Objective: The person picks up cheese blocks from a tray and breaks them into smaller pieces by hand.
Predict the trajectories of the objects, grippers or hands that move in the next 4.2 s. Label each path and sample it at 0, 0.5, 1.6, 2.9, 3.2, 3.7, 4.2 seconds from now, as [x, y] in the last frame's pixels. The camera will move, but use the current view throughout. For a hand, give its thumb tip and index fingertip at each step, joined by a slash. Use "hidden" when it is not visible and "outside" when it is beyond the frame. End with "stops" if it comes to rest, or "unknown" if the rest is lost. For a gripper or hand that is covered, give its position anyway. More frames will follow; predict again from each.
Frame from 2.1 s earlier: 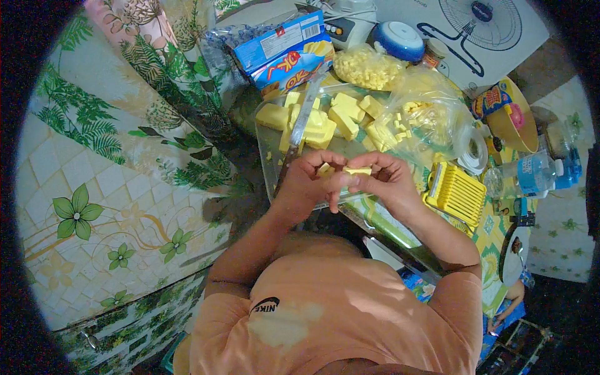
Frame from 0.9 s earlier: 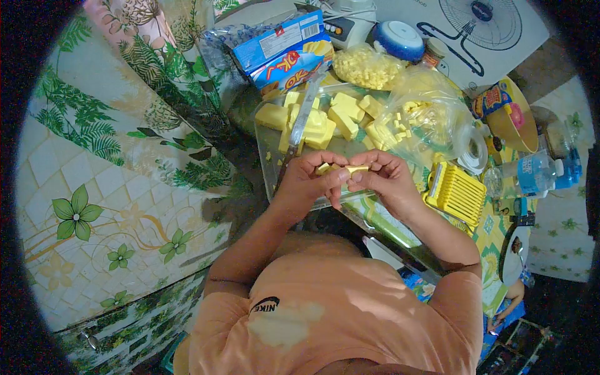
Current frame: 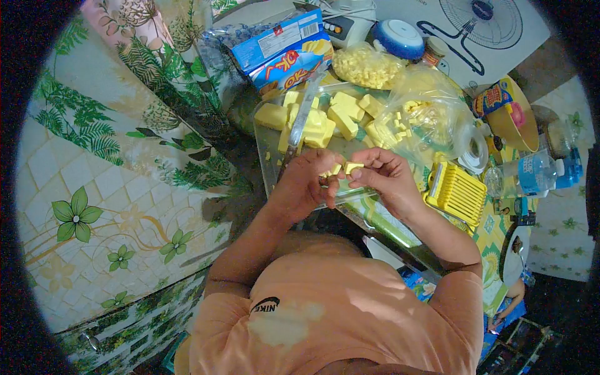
yellow cheese strip: [352, 168] [351, 167] [346, 171] [323, 129] [410, 122] hidden hidden
left hand: [330, 161]/[338, 162] [342, 173]/[343, 166] [341, 176]/[344, 167] [346, 137]/[345, 132] [421, 137]/[414, 121] [406, 120]/[408, 109] [368, 139]/[368, 120]
right hand: [358, 174]/[353, 159] [356, 175]/[351, 162] [357, 179]/[351, 165] [349, 182]/[344, 168] [349, 184]/[343, 172] [347, 186]/[342, 172] [355, 175]/[354, 153]

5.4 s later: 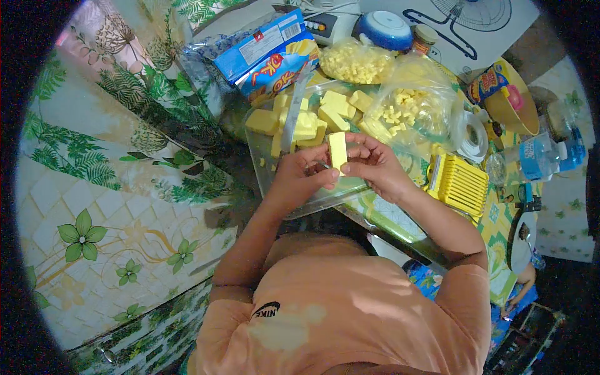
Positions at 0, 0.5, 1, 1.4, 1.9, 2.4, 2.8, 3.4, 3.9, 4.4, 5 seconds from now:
yellow cheese block: [337, 152] [337, 154] [337, 158] [336, 157] [336, 164] [339, 165] [337, 169] [321, 168] [331, 164] [340, 160] [349, 165]
left hand: [337, 173]/[336, 151] [336, 176]/[336, 152] [334, 177]/[336, 155] [330, 172]/[335, 153] [330, 167]/[334, 163] [330, 166]/[335, 162] [328, 159]/[333, 159] [312, 153]/[323, 150] [321, 156]/[332, 144] [329, 160]/[337, 151] [330, 168]/[338, 167]
right hand: [347, 168]/[341, 139] [345, 170]/[339, 139] [345, 172]/[339, 139] [343, 172]/[338, 140] [343, 171]/[339, 145] [345, 167]/[339, 149] [344, 169]/[338, 154] [350, 173]/[346, 152] [343, 172]/[344, 153] [346, 169]/[343, 159] [349, 168]/[344, 160]

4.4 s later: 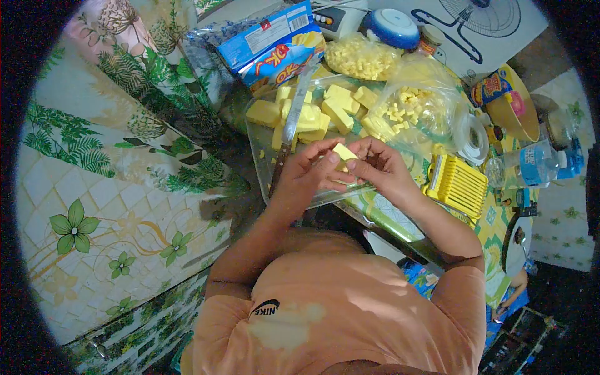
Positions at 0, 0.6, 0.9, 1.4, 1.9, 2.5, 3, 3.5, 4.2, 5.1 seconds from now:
yellow cheese block: [344, 156] [354, 160] [358, 159] [357, 162] [355, 160] [356, 158] [353, 160] [353, 158] [350, 161] [347, 161]
left hand: [334, 155]/[341, 146] [334, 163]/[342, 162] [323, 154]/[336, 147] [338, 162]/[344, 158] [333, 158]/[338, 152] [326, 155]/[338, 151] [342, 167]/[344, 157] [323, 154]/[334, 147] [338, 164]/[342, 159] [340, 167]/[340, 159]

